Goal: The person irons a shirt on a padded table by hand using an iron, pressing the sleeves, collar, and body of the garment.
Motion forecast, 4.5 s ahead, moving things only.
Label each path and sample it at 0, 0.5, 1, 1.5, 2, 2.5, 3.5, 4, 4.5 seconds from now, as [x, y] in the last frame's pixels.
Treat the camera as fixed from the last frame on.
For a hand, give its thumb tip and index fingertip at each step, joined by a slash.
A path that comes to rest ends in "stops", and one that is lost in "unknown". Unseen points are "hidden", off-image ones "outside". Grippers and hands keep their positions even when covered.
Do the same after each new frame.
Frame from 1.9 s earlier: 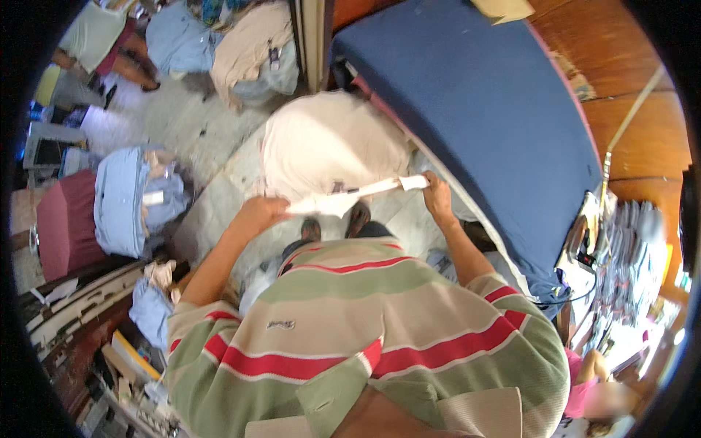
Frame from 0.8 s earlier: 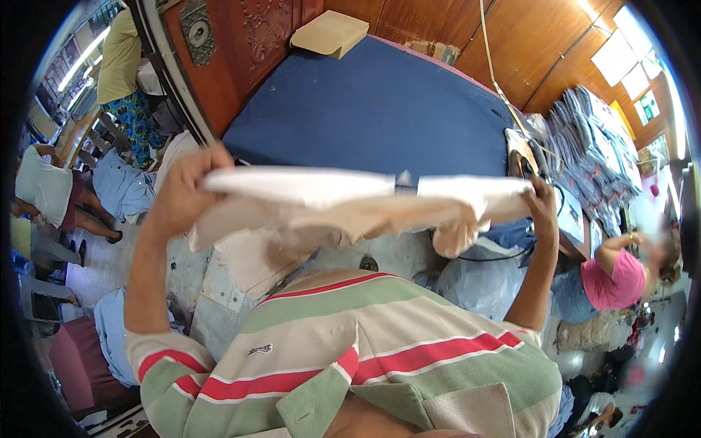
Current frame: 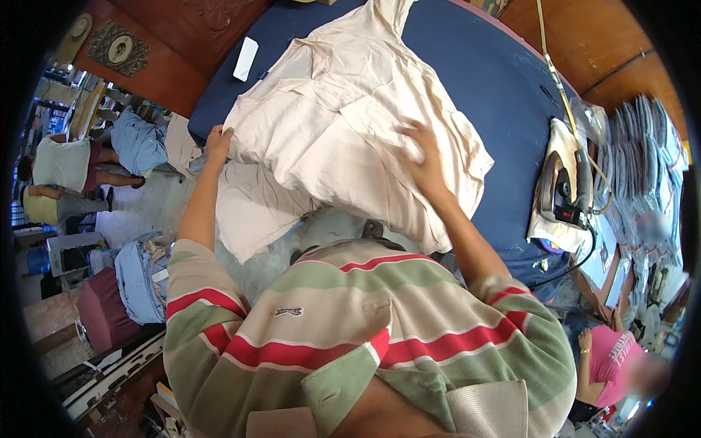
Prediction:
cream buttoned shirt: [350, 137] [355, 142] [375, 153] [387, 156] [402, 144] [383, 136] [405, 140] [401, 143] [382, 145]
left hand: [231, 128]/[226, 125] [226, 125]/[221, 127] [276, 100]/[280, 83] [357, 60]/[366, 45] outside [289, 86]/[284, 69] [387, 55]/[405, 48] [384, 64]/[391, 47] [311, 79]/[307, 60]
right hand: [401, 151]/[405, 129] [494, 199]/[498, 197] [495, 182]/[506, 173] [497, 176]/[499, 165] [526, 125]/[530, 120] [500, 186]/[507, 186] [530, 129]/[535, 130] [503, 146]/[518, 133] [573, 177]/[594, 171]

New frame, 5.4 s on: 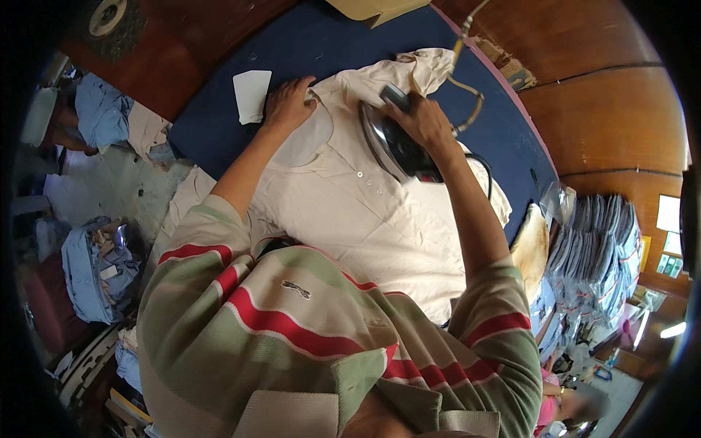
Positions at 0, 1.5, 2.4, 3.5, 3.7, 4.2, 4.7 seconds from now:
steam iron: [399, 140] [385, 139] [366, 126] [376, 134] [376, 123] [361, 129] [366, 119]
left hand: [311, 92]/[310, 79] [306, 92]/[296, 89] [303, 91]/[297, 89] [315, 114]/[315, 88] [307, 116]/[309, 88] [247, 161]/[240, 160] [288, 140]/[286, 124]
right hand: [385, 108]/[407, 104] [371, 112]/[393, 108] [344, 95]/[365, 92] [356, 98]/[373, 91] [361, 93]/[380, 82] [359, 99]/[368, 84] [368, 94]/[375, 81]

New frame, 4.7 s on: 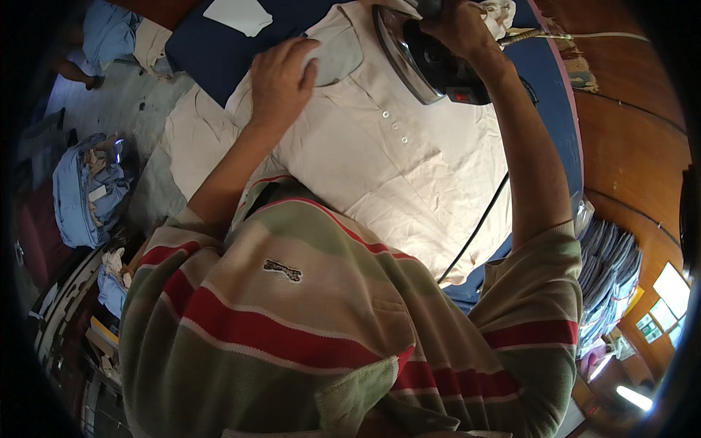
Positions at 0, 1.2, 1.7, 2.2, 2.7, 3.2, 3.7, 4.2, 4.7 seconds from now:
steam iron: [427, 57] [446, 109] [421, 64] [423, 62] [425, 63] [429, 97] [428, 76] stops
left hand: [313, 60]/[315, 41] [354, 31]/[368, 11] [279, 37]/[286, 15] [226, 66]/[229, 53] stops
right hand: [426, 31]/[438, 20] [456, 101]/[466, 87] [419, 36]/[429, 20] [420, 35]/[432, 16] [421, 36]/[431, 16] [434, 77]/[441, 56] [428, 52]/[440, 35] [425, 49]/[439, 34] [427, 48]/[438, 28]

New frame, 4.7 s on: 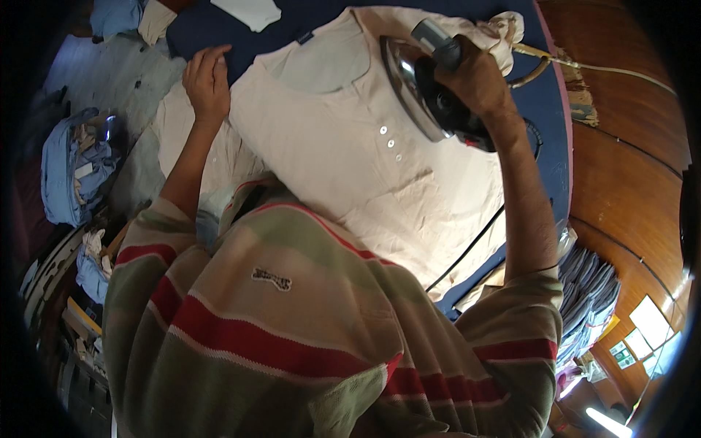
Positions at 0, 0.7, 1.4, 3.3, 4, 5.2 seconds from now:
steam iron: [433, 92] [434, 92] [451, 85] [461, 166] [422, 93] [388, 62]
left hand: [222, 57]/[231, 46] [223, 52]/[230, 41] [221, 56]/[229, 44] [362, 27]/[376, 7] [353, 9]/outside [247, 65]/[240, 67]
right hand: [436, 65]/[450, 46] [441, 62]/[450, 43] [454, 55]/[467, 41] [469, 155]/[483, 143] [426, 67]/[436, 49] [397, 38]/[392, 10]

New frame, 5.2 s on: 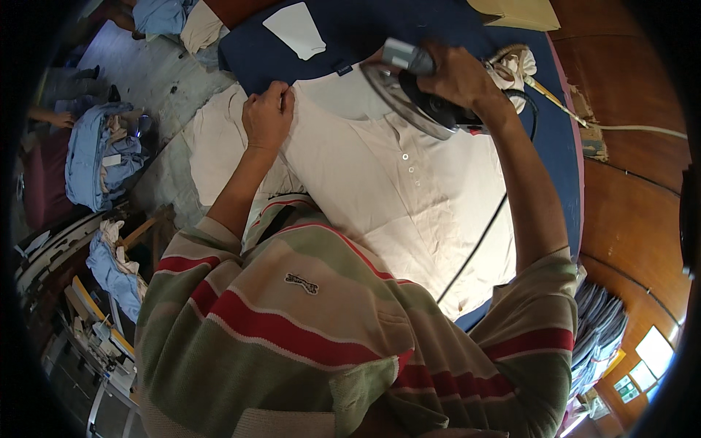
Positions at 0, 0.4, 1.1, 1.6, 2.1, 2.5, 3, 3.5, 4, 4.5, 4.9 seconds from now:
cream buttoned shirt: [407, 192] [407, 192] [407, 192] [407, 192] [407, 192] [407, 192] [422, 194] [416, 193] [417, 186] stops
steam iron: [416, 99] [383, 95] [455, 106] [450, 149] [469, 170] [505, 264] [507, 212] [500, 182] [508, 256] [508, 234] [501, 226]
left hand: [290, 89]/[284, 90] [289, 90]/[284, 89] [289, 91]/[284, 87] [380, 128]/[391, 119] [368, 107]/[380, 97] [493, 127]/[501, 125] [490, 111]/[489, 101] [491, 103]/[494, 96] [482, 141]/[499, 128] [478, 132]/[496, 120] [482, 131]/[501, 119]
right hand: [425, 77]/[421, 51] [391, 86]/[368, 60] [462, 84]/[466, 60] [454, 131]/[466, 117] [473, 149]/[485, 139] [519, 260]/[528, 252] [521, 202]/[530, 188] [512, 166]/[521, 153] [525, 244]/[537, 238] [522, 222]/[534, 213] [517, 213]/[527, 197]

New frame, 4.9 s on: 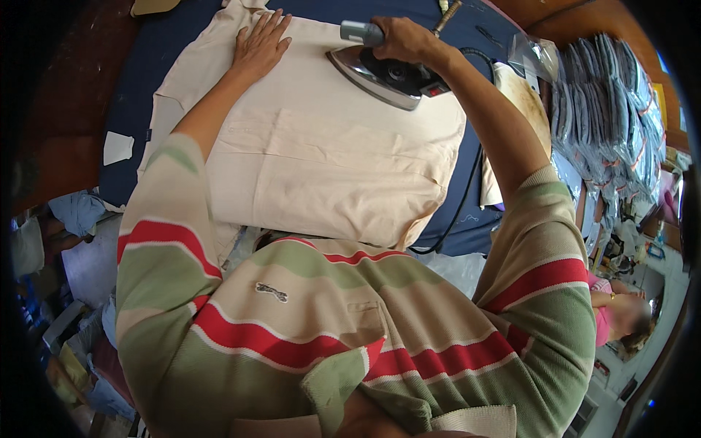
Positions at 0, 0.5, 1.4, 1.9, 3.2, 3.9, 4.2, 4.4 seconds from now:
steam iron: [383, 74] [440, 131] [370, 72] [354, 68] [195, 79] [162, 129] [172, 106] [215, 73]
left hand: [286, 40]/[288, 16] [275, 52]/[272, 28] [366, 80]/[363, 63] [353, 77]/[348, 59] [138, 174]/[134, 173] [145, 171]/[146, 176] [144, 174]/[146, 179] [145, 169]/[137, 167]
right hand: [377, 49]/[375, 30] [449, 118]/[448, 100] [342, 21]/[367, 27] [322, 22]/[348, 23] [158, 71]/[175, 49] [144, 146]/[139, 125] [146, 118]/[149, 94] [184, 72]/[197, 47]

